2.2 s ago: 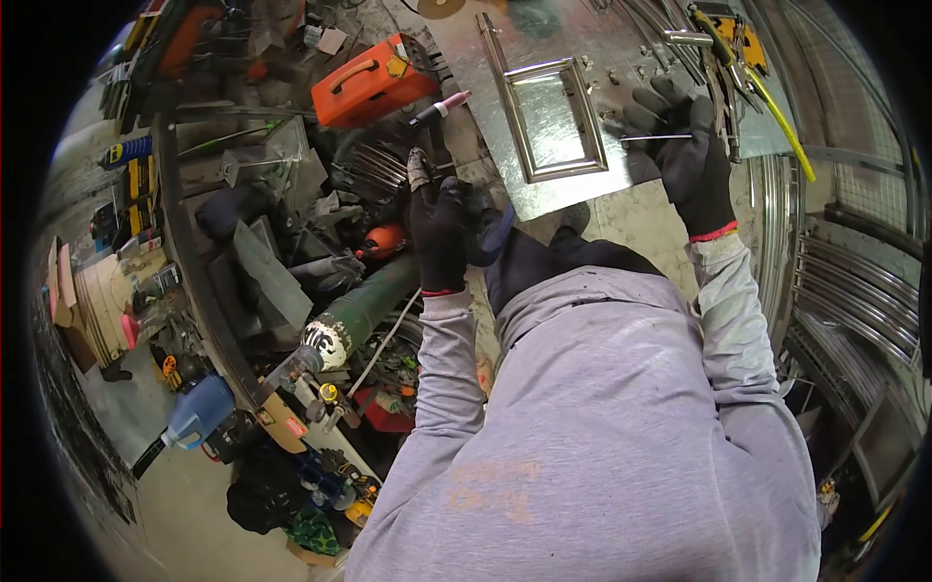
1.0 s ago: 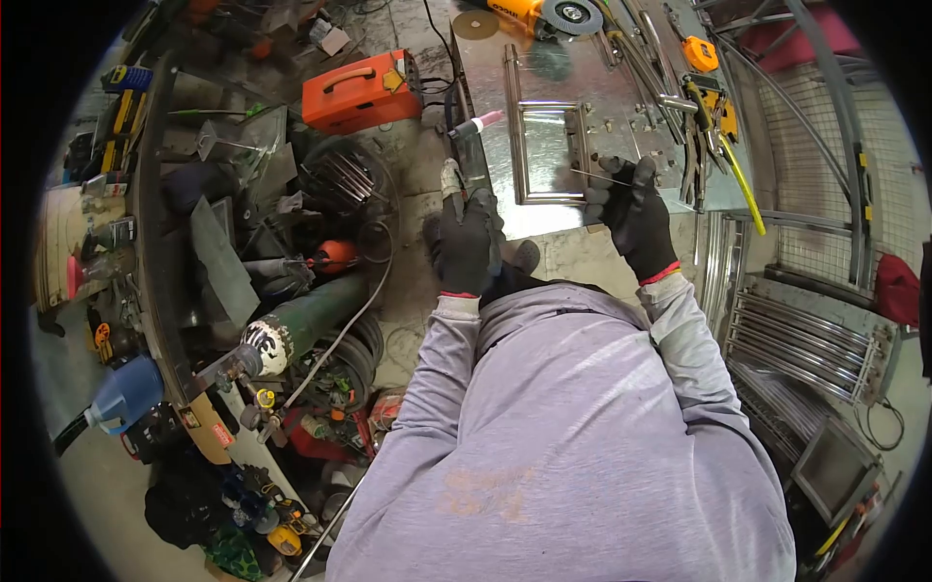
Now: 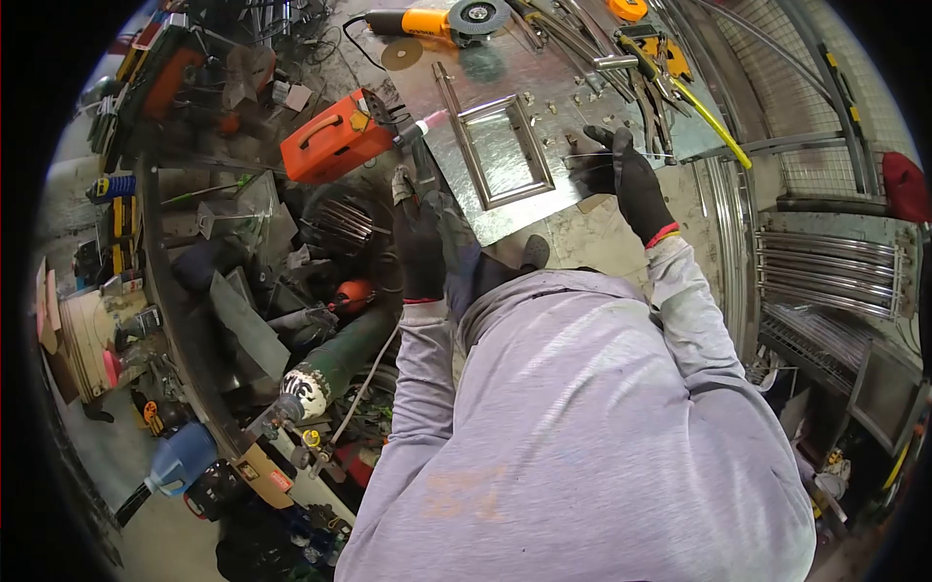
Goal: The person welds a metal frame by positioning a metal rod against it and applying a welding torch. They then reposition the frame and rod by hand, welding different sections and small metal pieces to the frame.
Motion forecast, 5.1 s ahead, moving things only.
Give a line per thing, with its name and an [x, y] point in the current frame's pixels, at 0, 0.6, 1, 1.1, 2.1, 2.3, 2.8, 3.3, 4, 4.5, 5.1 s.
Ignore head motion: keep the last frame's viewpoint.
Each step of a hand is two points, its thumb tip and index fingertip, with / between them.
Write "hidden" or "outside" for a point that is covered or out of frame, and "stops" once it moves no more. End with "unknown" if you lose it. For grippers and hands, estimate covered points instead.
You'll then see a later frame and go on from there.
TIG welding torch with pink nozzle: [425, 169] [541, 128] [496, 133] [490, 138] [421, 172] [426, 170] stops
rectangular steel tube frame: [498, 147] [498, 147] [484, 128] [481, 128] [488, 143] stops
thin metal filler rod: [591, 154] [567, 155] [550, 151] [547, 148] [543, 151] stops
left hand: [430, 196]/[403, 170] [545, 158]/[537, 158] [504, 178]/[502, 171] [497, 182]/[497, 171] [423, 200]/[420, 182] [421, 199]/[431, 195] [428, 198]/[439, 195] [423, 198]/[434, 195] [429, 198]/[426, 180] [426, 202]/[434, 195] [429, 202]/[430, 187]
right hand: [618, 133]/[587, 137] [598, 152]/[569, 142] [516, 141]/[497, 136] [502, 144]/[490, 137] [493, 143]/[480, 138] [492, 143]/[481, 138] stops

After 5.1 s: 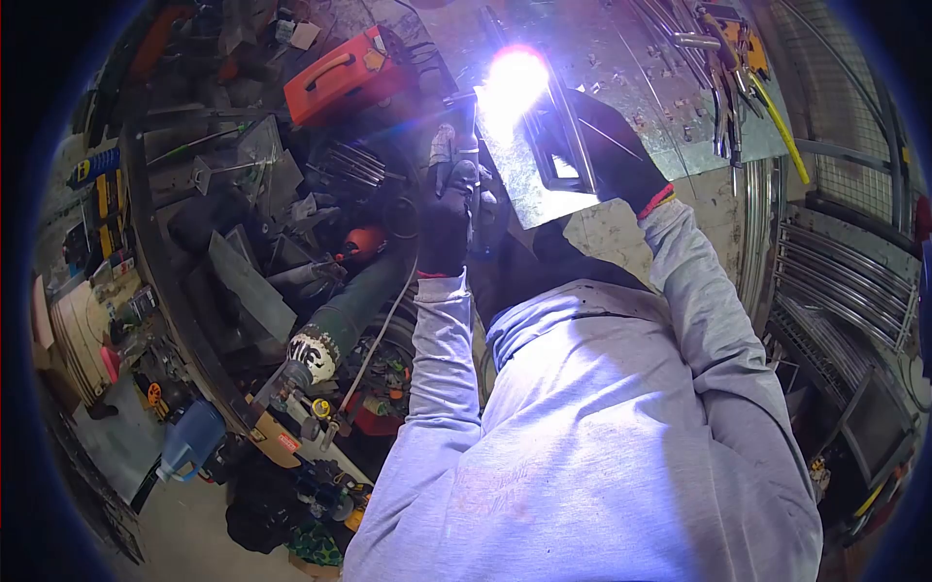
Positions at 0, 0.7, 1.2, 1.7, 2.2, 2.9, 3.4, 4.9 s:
TIG welding torch with pink nozzle: [467, 137] [470, 137] [471, 135] [469, 136] [471, 141] [410, 157] [461, 94] [450, 91]
rectangular steel tube frame: [552, 118] [550, 116] [550, 117] [546, 116] [568, 118] [575, 121] [573, 117] [587, 124]
thin metal filler rod: [610, 138] [608, 137] [608, 139] [620, 140] [673, 149] [700, 183] [612, 162] [658, 146]
left hand: [467, 173]/[466, 152] [461, 173]/[468, 157] [475, 168]/[475, 152] [467, 172]/[475, 166] [470, 172]/[484, 167] [420, 199]/[399, 166] [456, 110]/[443, 73] [441, 110]/[441, 85]
right hand: [550, 120]/[534, 106] [549, 118]/[533, 103] [550, 116]/[535, 107] [559, 116]/[553, 106] [637, 110]/[626, 102] [660, 146]/[651, 139] [599, 146]/[622, 115] [612, 131]/[607, 128]

